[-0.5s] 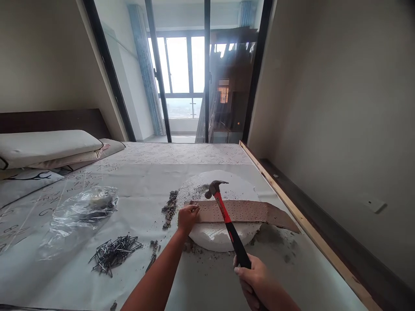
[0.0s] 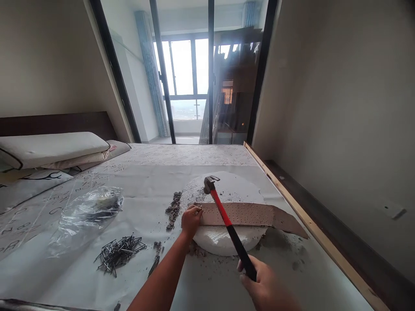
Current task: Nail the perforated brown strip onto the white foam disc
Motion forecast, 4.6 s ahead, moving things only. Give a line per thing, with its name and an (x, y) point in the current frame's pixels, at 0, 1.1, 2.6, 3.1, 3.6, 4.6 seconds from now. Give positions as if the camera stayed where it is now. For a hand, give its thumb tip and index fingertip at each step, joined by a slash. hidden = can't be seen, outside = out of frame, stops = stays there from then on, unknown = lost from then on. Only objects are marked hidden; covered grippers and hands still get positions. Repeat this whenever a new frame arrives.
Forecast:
red and black claw hammer: (228, 225) (220, 233) (239, 250) (239, 249) (238, 243) (236, 223)
left hand: (202, 210)/(204, 212) (200, 215)/(203, 217) (150, 275)/(149, 275) unknown
right hand: (241, 279)/(240, 275) (242, 289)/(239, 281) (241, 272)/(241, 267) (240, 270)/(240, 266) (237, 264)/(239, 262) (245, 271)/(246, 268)

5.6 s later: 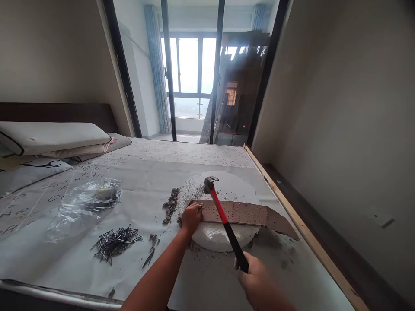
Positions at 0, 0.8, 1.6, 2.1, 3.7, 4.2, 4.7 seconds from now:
red and black claw hammer: (226, 223) (218, 232) (218, 230) (221, 225) (220, 236) (231, 248) (233, 250)
left hand: (202, 208)/(204, 210) (201, 209)/(203, 212) (201, 209)/(203, 214) (201, 209)/(202, 214) (168, 209)/(171, 206) (155, 249)/(150, 251) unknown
right hand: (239, 275)/(237, 272) (237, 281)/(236, 276) (237, 281)/(236, 277) (237, 282)/(236, 278) (232, 286)/(233, 276) (235, 279)/(235, 274) (235, 279)/(236, 273)

